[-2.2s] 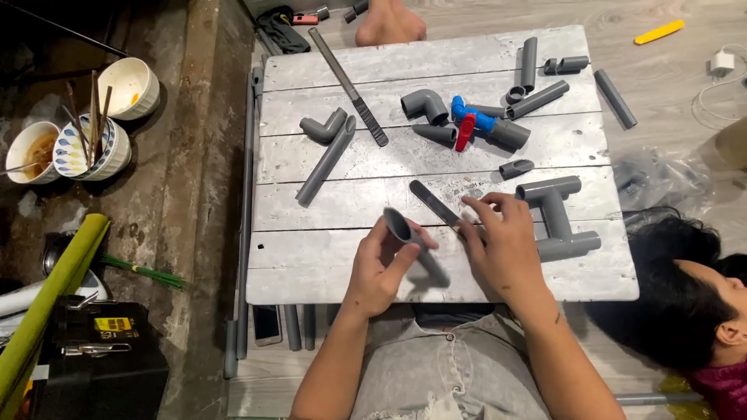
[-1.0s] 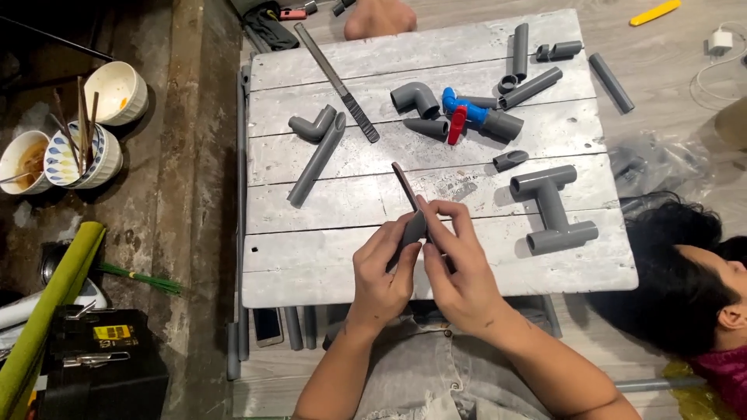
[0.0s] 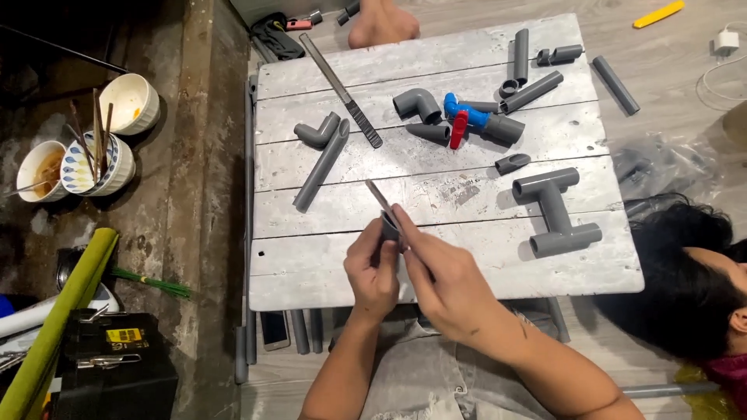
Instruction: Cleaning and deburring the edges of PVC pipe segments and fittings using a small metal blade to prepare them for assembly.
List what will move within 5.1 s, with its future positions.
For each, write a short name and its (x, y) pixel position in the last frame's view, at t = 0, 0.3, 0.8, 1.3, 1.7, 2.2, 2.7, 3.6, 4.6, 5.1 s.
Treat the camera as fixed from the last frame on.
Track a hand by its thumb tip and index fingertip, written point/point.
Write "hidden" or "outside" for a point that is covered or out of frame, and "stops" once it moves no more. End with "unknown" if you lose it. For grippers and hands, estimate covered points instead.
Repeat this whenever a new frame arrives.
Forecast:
gray PVC pipe with a slanted pointed end: (389, 233) (387, 231) (358, 228) (369, 223) (370, 222) (401, 249) (374, 242) (405, 252) (417, 274) (417, 275)
short flat dark file with tan patches: (396, 222) (402, 218) (444, 218) (389, 257) (389, 258) (416, 236) (460, 230) (443, 261) (464, 267) (466, 264)
left hand: (388, 240)/(404, 222) (402, 231)/(405, 219) (348, 224)/(364, 197) (372, 230)/(379, 196) (372, 243)/(393, 223) (411, 259)/(412, 238) (369, 246)/(395, 233) (396, 251)/(430, 240) (416, 249)/(445, 251) (415, 249)/(444, 256)
right hand: (410, 254)/(389, 205) (418, 252)/(395, 206) (452, 257)/(437, 198) (406, 283)/(380, 238) (408, 286)/(381, 241) (431, 273)/(415, 217) (465, 260)/(452, 211) (423, 254)/(422, 239) (433, 258)/(442, 256) (437, 254)/(443, 256)

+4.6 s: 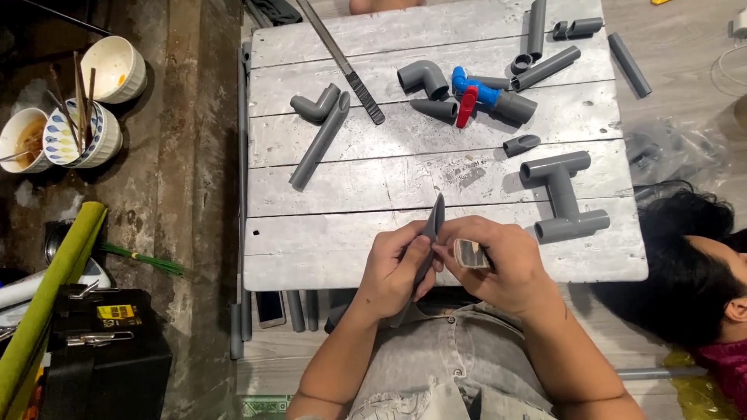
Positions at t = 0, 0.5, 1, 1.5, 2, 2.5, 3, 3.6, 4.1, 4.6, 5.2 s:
gray PVC pipe with a slanted pointed end: (421, 259) (422, 260) (423, 261) (421, 260) (423, 259) (424, 259) (424, 260) (425, 258) (428, 242) (416, 226) (430, 231)
short flat dark file with tan patches: (472, 253) (474, 251) (476, 249) (469, 251) (470, 250) (474, 251) (470, 254) (469, 255) (481, 212) (435, 218) (446, 210)
left hand: (422, 233)/(452, 236) (421, 233)/(450, 241) (421, 234)/(451, 238) (421, 233)/(452, 237) (422, 232)/(452, 234) (420, 232)/(451, 240) (420, 230)/(453, 238) (422, 228)/(455, 234) (424, 226)/(449, 218) (424, 219)/(424, 196) (433, 224)/(435, 208)
right hand: (439, 243)/(450, 242) (444, 239)/(450, 241) (446, 237)/(451, 241) (443, 236)/(447, 242) (444, 238)/(448, 244) (445, 238)/(448, 250) (447, 235)/(445, 247) (451, 232)/(448, 246) (477, 227)/(453, 178) (445, 235)/(421, 188) (455, 238)/(429, 186)

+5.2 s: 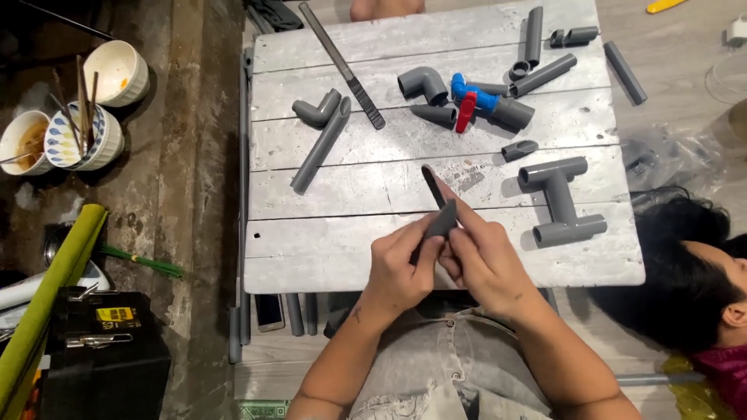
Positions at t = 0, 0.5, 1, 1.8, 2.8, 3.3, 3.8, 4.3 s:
gray PVC pipe with a slanted pointed end: (431, 233) (378, 222) (363, 207) (363, 207) (363, 207) (363, 207) hidden hidden
short flat dark file with tan patches: (446, 212) (434, 225) stops
left hand: (434, 226)/(436, 210) (368, 202)/(392, 187) (403, 196)/(394, 155) (263, 171)/(252, 111) (209, 105)/(168, 54) (134, 150)/(181, 50) (225, 202)/(283, 126) (280, 223)/(331, 152)
right hand: (456, 240)/(430, 188) (461, 199)/(453, 159) (539, 170)/(467, 137) (279, 184)/(220, 91) (277, 63)/(205, 77) (455, 48)/(356, 27) (550, 130)/(432, 102) (577, 152)/(479, 101)

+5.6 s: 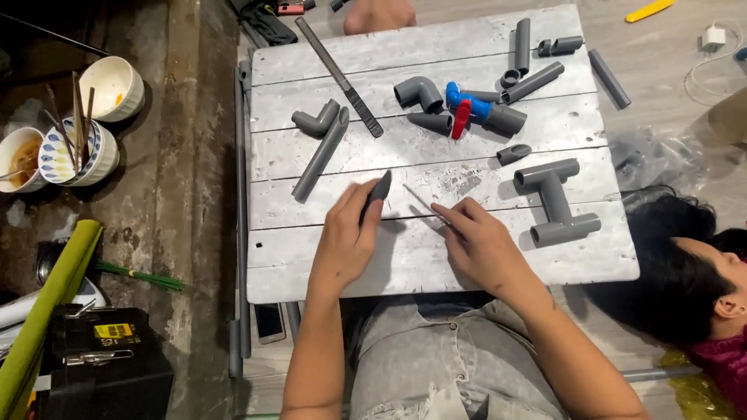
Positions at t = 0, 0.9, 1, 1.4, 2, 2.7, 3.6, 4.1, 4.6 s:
gray PVC pipe with a slanted pointed end: (372, 204) (394, 269) (392, 273) stops
short flat dark file with tan patches: (444, 217) (430, 243) (446, 220) (428, 252) (445, 220) (435, 239) (435, 247) (450, 229) (449, 234)
left hand: (380, 201)/(387, 185) (400, 235)/(427, 240) (401, 240)/(431, 238) (402, 245)/(434, 215) (400, 244)/(437, 218) (402, 250)/(434, 220) (401, 246)/(432, 233) (404, 248)/(432, 212) (404, 247)/(431, 211)
right hand: (448, 232)/(433, 207) (440, 252)/(411, 233) (445, 244)/(418, 222) (438, 260)/(408, 238) (445, 245)/(415, 223) (439, 261)/(407, 241) (439, 261)/(413, 233) (458, 249)/(430, 214) (465, 249)/(437, 208)

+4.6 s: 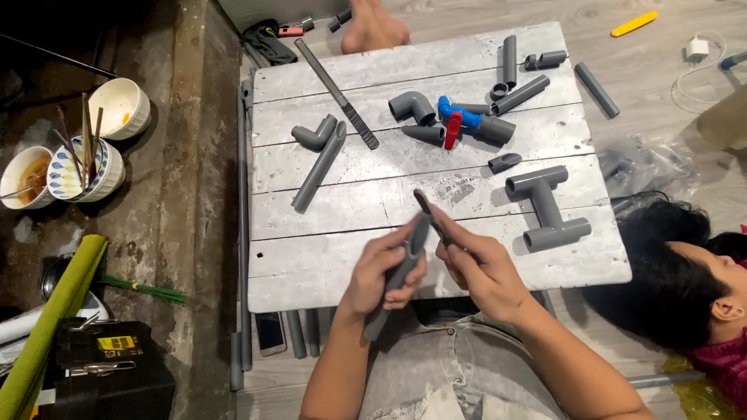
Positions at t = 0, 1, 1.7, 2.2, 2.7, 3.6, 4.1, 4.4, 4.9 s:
gray PVC pipe with a slanted pointed end: (396, 278) (393, 272) (395, 283) (405, 285) (423, 262) (432, 249) (422, 247) (430, 257) (421, 252)
short flat dark file with tan patches: (445, 236) (442, 230) (500, 219) (501, 210) (476, 219) (455, 222) (454, 226) stops
left hand: (402, 249)/(427, 213) (404, 244)/(427, 214) (394, 258)/(426, 216) (406, 263)/(439, 227) (425, 259)/(444, 231) (437, 258)/(450, 223) (431, 256)/(443, 224) (432, 259)/(442, 228) (426, 255)/(439, 232)
right hand: (461, 250)/(433, 210) (448, 236)/(423, 195) (495, 220)/(478, 212) (528, 239)/(501, 225) (487, 238)/(470, 205) (472, 236)/(445, 199) (477, 238)/(438, 209) (476, 238)/(436, 209) (477, 235)/(432, 209)

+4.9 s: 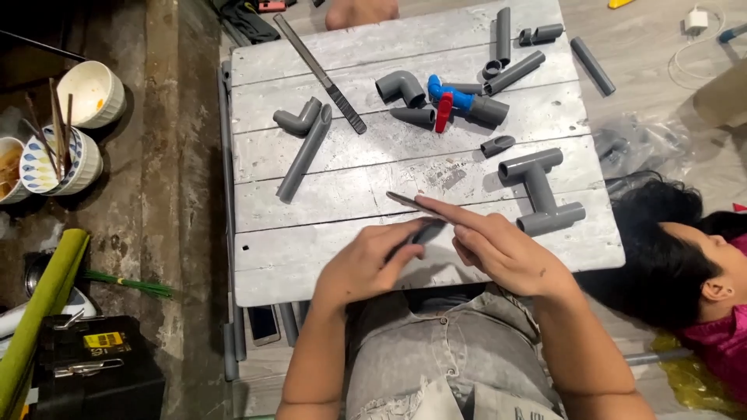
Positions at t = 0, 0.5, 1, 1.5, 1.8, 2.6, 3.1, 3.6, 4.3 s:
gray PVC pipe with a slanted pointed end: (411, 241) (390, 244) (398, 246) (395, 237) (412, 240) (478, 246) (496, 241) (493, 252) (490, 260)
short flat dark file with tan patches: (441, 216) (442, 223) (440, 228) (435, 200) (415, 195) (408, 231) (423, 231) (426, 228) (430, 229)
left hand: (417, 245)/(429, 220) (409, 248)/(415, 247) (414, 245)/(415, 255) (405, 237)/(417, 232) (389, 225)/(413, 255) (411, 223)/(401, 197) (432, 257)/(416, 207) (448, 247)/(405, 194) (445, 261)/(408, 194)
right hand: (469, 223)/(421, 195) (470, 228)/(420, 222) (471, 228)/(418, 215) (455, 222)/(428, 212) (422, 236)/(399, 238) (442, 236)/(436, 211) (451, 238)/(436, 211) (450, 245)/(434, 207) (451, 252)/(432, 206)

